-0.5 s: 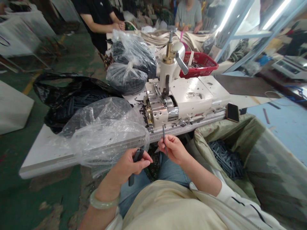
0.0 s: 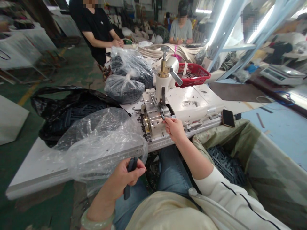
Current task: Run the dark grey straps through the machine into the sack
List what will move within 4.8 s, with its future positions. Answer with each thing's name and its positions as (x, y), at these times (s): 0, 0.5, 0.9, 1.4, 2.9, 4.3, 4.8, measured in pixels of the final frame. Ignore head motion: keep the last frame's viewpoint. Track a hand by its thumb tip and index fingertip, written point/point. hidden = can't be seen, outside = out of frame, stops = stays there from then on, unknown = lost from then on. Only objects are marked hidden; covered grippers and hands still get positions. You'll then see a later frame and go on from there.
dark grey strap: hidden hidden (146, 169) (147, 165) (172, 119) hidden hidden
dark grey strap: hidden hidden hidden hidden hidden (158, 158) (148, 159)
small bunch of dark grey straps: (130, 176) (137, 165) (142, 174) (128, 167) (124, 162) (132, 173) (129, 168)
left hand: (146, 169)/(142, 171) (131, 144)/(147, 148) (142, 151)/(146, 149) (127, 151)/(131, 157) (132, 151)/(136, 153) (146, 167)/(146, 160) (147, 163)/(144, 165)

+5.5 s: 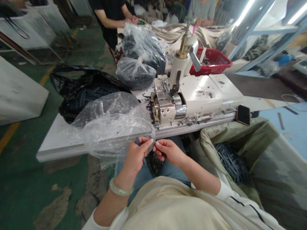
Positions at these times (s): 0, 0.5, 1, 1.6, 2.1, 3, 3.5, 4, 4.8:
dark grey strap: (154, 147) (173, 105) (230, 125) hidden hidden hidden hidden hidden hidden
dark grey strap: hidden hidden hidden (147, 146) (155, 151) (163, 143) (174, 106) (202, 110) hidden
small bunch of dark grey straps: (138, 142) (139, 148) (142, 144) (142, 151) (133, 172) (141, 158) (145, 156) (147, 145) (153, 145)
left hand: (153, 140)/(149, 144) (151, 138)/(146, 142) (136, 128)/(148, 131) (141, 136)/(149, 134) (149, 146)/(153, 153) (158, 152)/(158, 157) (160, 148)/(158, 154) (149, 133)/(160, 140) (148, 138)/(151, 138)
right hand: (157, 141)/(156, 149) (173, 104)/(175, 111) (224, 127)/(225, 129) (148, 158)/(153, 167) (171, 152)/(164, 147) (166, 142)/(162, 142) (174, 104)/(173, 111) (205, 111)/(200, 116) (160, 152)/(158, 148)

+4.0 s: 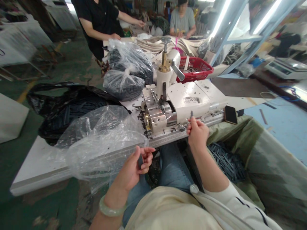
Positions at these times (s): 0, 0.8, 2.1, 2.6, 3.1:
clear plastic bag: (101, 144) (101, 144) (101, 144) (101, 144) (111, 149)
small bunch of dark grey straps: (141, 160) (147, 158) (165, 113) hidden hidden
left hand: (142, 146)/(154, 152) (141, 152)/(144, 151) (137, 150)/(137, 146) (107, 162)/(105, 157) (63, 156)/(50, 139)
right hand: (195, 117)/(191, 122) (155, 164)/(153, 159) (167, 115)/(168, 121) unknown

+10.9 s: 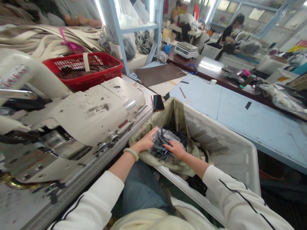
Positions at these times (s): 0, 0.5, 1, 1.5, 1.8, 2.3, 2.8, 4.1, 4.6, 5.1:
clear plastic bag: (161, 148) (169, 148) (170, 156) (162, 150) (164, 148) (166, 148) (166, 149) (161, 146) (163, 150) (166, 151)
handful of dark grey straps: (164, 141) (165, 147) hidden hidden hidden hidden hidden hidden hidden hidden
handful of dark grey straps: hidden hidden hidden hidden hidden (165, 138) (166, 138) (161, 144) hidden hidden
left hand: (157, 143)/(159, 128) (152, 150)/(164, 136) (150, 154)/(160, 146) (146, 155)/(155, 155) (148, 153)/(159, 146) (154, 155)/(160, 159) (161, 151)/(163, 139) (155, 145)/(158, 132) (156, 150)/(162, 141) (158, 151)/(162, 146)
right hand: (169, 150)/(163, 145) (167, 146)/(165, 140) (172, 152)/(171, 149) (165, 138)/(169, 127) (171, 147)/(171, 132) (166, 144)/(167, 132) (163, 144)/(165, 135) (161, 154)/(160, 143) unknown

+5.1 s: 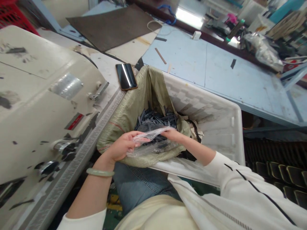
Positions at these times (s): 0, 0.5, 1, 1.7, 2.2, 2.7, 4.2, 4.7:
clear plastic bag: (153, 142) (153, 142) (153, 143) (140, 143) (142, 142) (142, 138) (136, 145) (147, 136)
left hand: (142, 145)/(147, 136) (142, 146)/(146, 137) (138, 148)/(146, 139) (118, 149)/(117, 139) (124, 148)/(124, 137) (129, 148)/(128, 121) (136, 146)/(141, 125) (135, 151)/(144, 128)
right hand: (159, 133)/(158, 134) (176, 136)/(176, 138) (167, 117)/(165, 119) (154, 138)/(152, 131) (153, 131)/(151, 125) unknown

